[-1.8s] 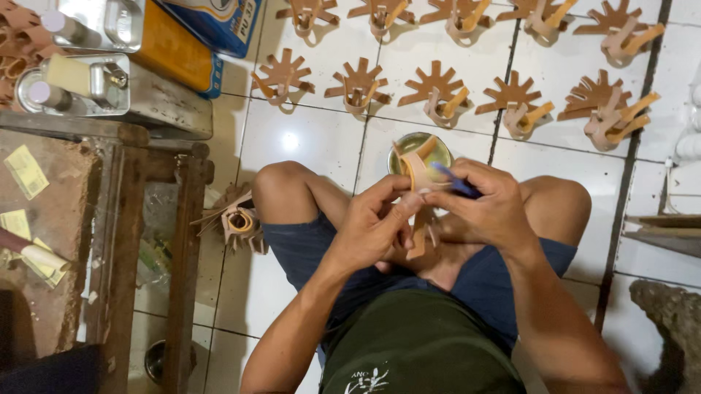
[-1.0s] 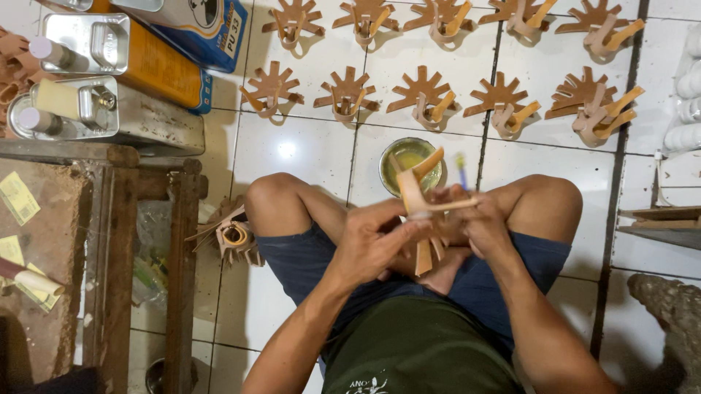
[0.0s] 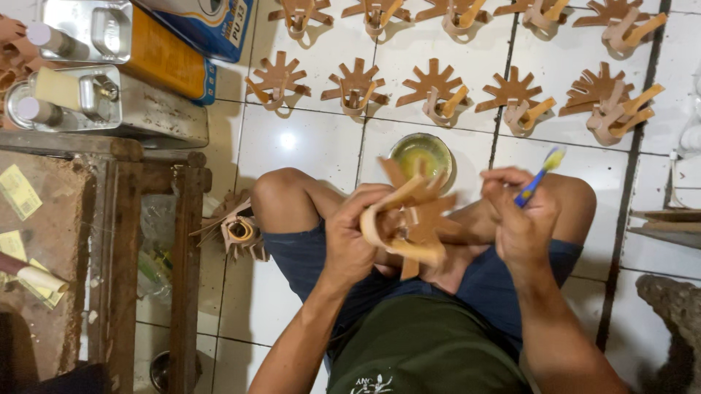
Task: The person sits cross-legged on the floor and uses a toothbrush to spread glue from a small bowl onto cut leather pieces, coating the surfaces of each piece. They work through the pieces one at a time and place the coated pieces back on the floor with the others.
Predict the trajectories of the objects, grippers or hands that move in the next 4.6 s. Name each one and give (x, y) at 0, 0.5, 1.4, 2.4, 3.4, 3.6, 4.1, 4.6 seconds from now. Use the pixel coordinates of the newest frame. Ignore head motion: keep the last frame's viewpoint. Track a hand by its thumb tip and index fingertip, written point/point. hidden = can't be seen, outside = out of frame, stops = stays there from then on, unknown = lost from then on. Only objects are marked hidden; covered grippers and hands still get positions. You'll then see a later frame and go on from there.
blue toothbrush: (533, 184) (488, 203) (457, 213) (451, 223) (448, 168) (538, 164) (460, 206) (468, 206)
tan spoked leather piece with strap: (409, 219) (406, 274) (424, 267) (405, 261) (357, 234) (359, 229) (402, 258) (407, 261)
left hand: (399, 216)/(397, 196) (416, 230)/(424, 225) (422, 215)/(429, 219) (398, 210)/(408, 206) (340, 200)/(345, 189) (332, 190)/(348, 181) (399, 206)/(409, 195) (409, 213)/(416, 197)
right hand: (489, 184)/(488, 174) (452, 219)/(445, 220) (429, 218)/(437, 213) (456, 226)/(447, 213) (462, 182)/(457, 170) (540, 171)/(540, 161) (467, 210)/(461, 191) (482, 215)/(476, 194)

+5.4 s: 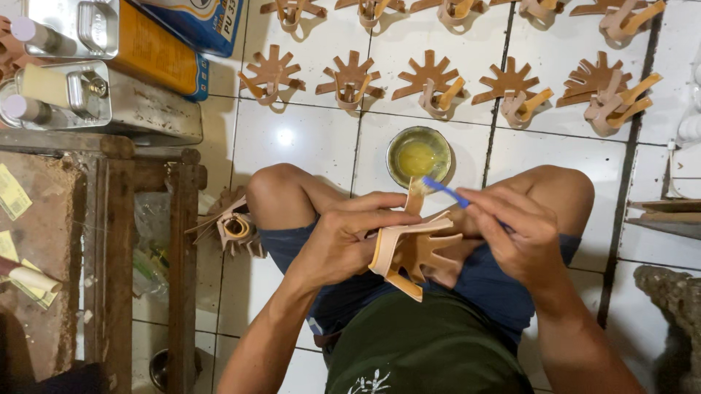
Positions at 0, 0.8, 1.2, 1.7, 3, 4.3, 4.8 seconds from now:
blue toothbrush: (462, 201) (495, 193) (490, 209) (499, 210) (469, 216) (425, 162) (535, 162)
tan spoked leather piece with strap: (407, 241) (400, 239) (401, 240) (398, 232) (406, 255) (375, 229) (365, 214)
left hand: (391, 239)/(416, 215) (405, 241)/(418, 224) (405, 241)/(420, 223) (388, 229)/(410, 225) (419, 266)/(431, 248) (380, 231)/(395, 211) (376, 205)/(386, 168)
right hand: (474, 208)/(464, 188) (508, 200)/(500, 185) (493, 211)/(484, 193) (510, 213)/(502, 195) (453, 227)/(456, 216) (429, 168)/(426, 160) (537, 168)/(537, 158)

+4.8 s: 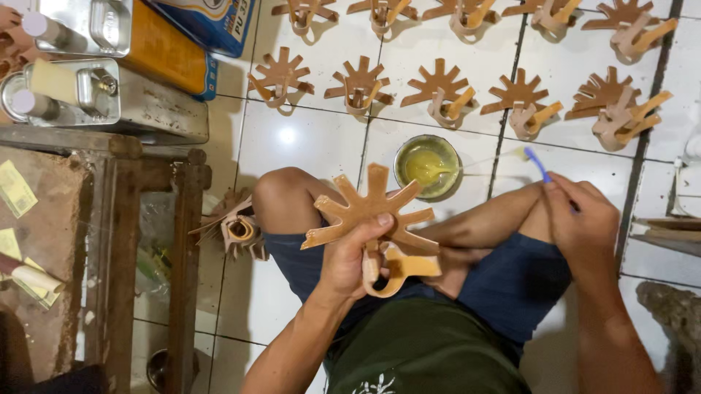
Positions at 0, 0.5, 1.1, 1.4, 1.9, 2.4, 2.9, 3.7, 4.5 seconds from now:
blue toothbrush: (545, 176) (490, 208) (511, 213) (498, 211) (554, 196) (486, 210) (491, 207) (478, 218) (481, 201)
tan spoked leather piece with strap: (375, 224) (393, 227) (389, 217) (393, 218) (383, 202) (382, 201) (386, 202) (365, 207) (382, 206)
left hand: (387, 216)/(397, 179) (403, 221)/(422, 194) (399, 204)/(409, 175) (401, 203)/(409, 173) (394, 202)/(408, 197) (393, 194)/(425, 205) (402, 195)/(428, 218) (414, 218)/(400, 209) (391, 208)/(407, 230)
right hand: (547, 182)/(546, 173) (494, 211)/(491, 192) (523, 222)/(514, 205) (501, 221)/(499, 200) (563, 209)/(553, 193) (497, 220)/(493, 200) (506, 221)/(498, 199) (490, 230)/(484, 210) (499, 215)/(495, 192)

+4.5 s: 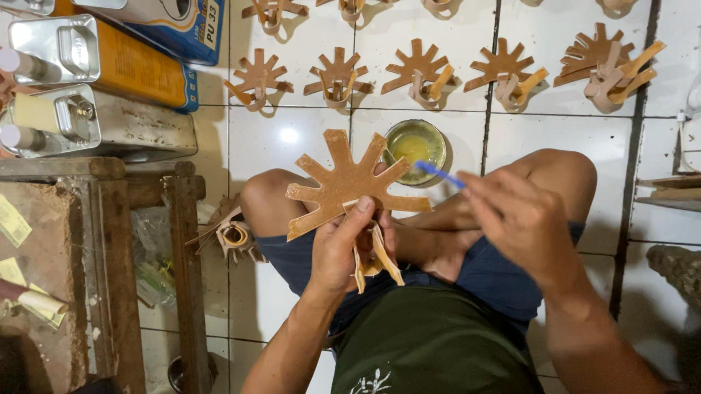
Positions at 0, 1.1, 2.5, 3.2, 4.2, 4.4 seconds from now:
blue toothbrush: (457, 183) (518, 162) (555, 49) (521, 71) (465, 168) (399, 192)
tan spoked leather piece with strap: (356, 199) (359, 200) (539, 46) (516, 60) (505, 75) (505, 75)
tan spoked leather piece with strap: (231, 234) (231, 234) (231, 234) (231, 234) (184, 216) (298, 227)
left hand: (364, 200)/(384, 220) (369, 205)/(384, 211) (440, 223)/(451, 215) (427, 220)/(435, 207) (185, 228)/(177, 226) (275, 220)/(266, 207)
right hand: (477, 194)/(470, 172) (521, 171)/(522, 155) (539, 47)/(545, 50) (510, 70)/(512, 64) (447, 170)/(442, 161) (384, 207)/(381, 190)

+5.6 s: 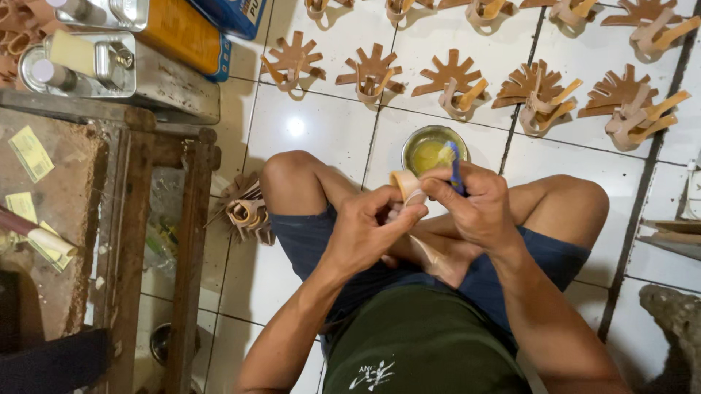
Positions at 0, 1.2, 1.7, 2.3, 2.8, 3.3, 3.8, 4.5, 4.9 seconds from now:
blue toothbrush: (455, 175) (536, 181) (546, 184) (478, 201) (448, 157) (473, 164) (508, 203) (503, 180) (531, 194)
tan spoked leather piece with strap: (414, 208) (440, 214) (421, 248) (434, 265) (389, 224) (361, 214) (417, 240) (413, 249) (426, 218)
left hand: (419, 211)/(416, 205) (407, 225)/(398, 186) (410, 214)/(415, 196) (434, 227)/(442, 207) (367, 200)/(366, 186) (340, 189)/(344, 178) (421, 196)/(429, 178) (427, 212)/(435, 190) (415, 225)/(433, 201)
right hand: (428, 184)/(428, 178) (485, 193)/(486, 184) (506, 188)/(496, 183) (445, 212)/(453, 192) (451, 164)/(445, 148) (484, 176)/(478, 160) (518, 212)/(518, 192) (524, 192)/(521, 176) (542, 208)/(535, 188)

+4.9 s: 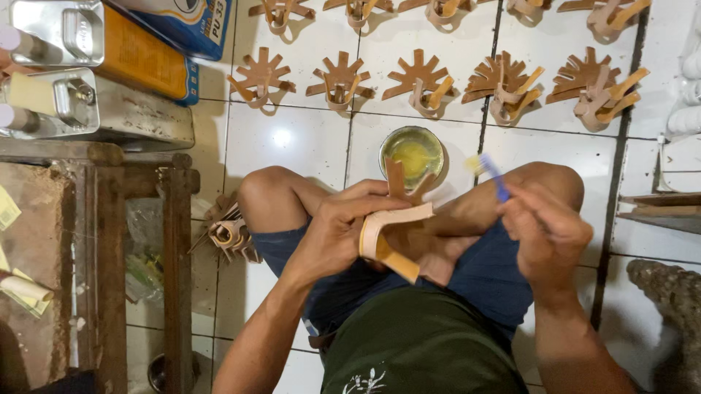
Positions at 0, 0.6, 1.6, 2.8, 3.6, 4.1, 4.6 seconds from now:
blue toothbrush: (499, 188) (461, 203) (480, 209) (490, 186) (469, 209) (466, 205) (465, 219)
tan spoked leather piece with strap: (396, 224) (393, 245) (392, 244) (397, 228) (377, 240) stops
left hand: (390, 231)/(404, 206) (385, 243)/(405, 217) (395, 244)/(410, 223) (383, 223)/(403, 216) (386, 238)/(397, 219) (387, 241)/(398, 206) (385, 247)/(399, 213)
right hand: (511, 201)/(502, 182) (476, 214)/(467, 197) (485, 213)/(474, 196) (471, 203)/(465, 193) (475, 216)/(465, 194) (475, 212)/(468, 194) (471, 217)/(463, 201)

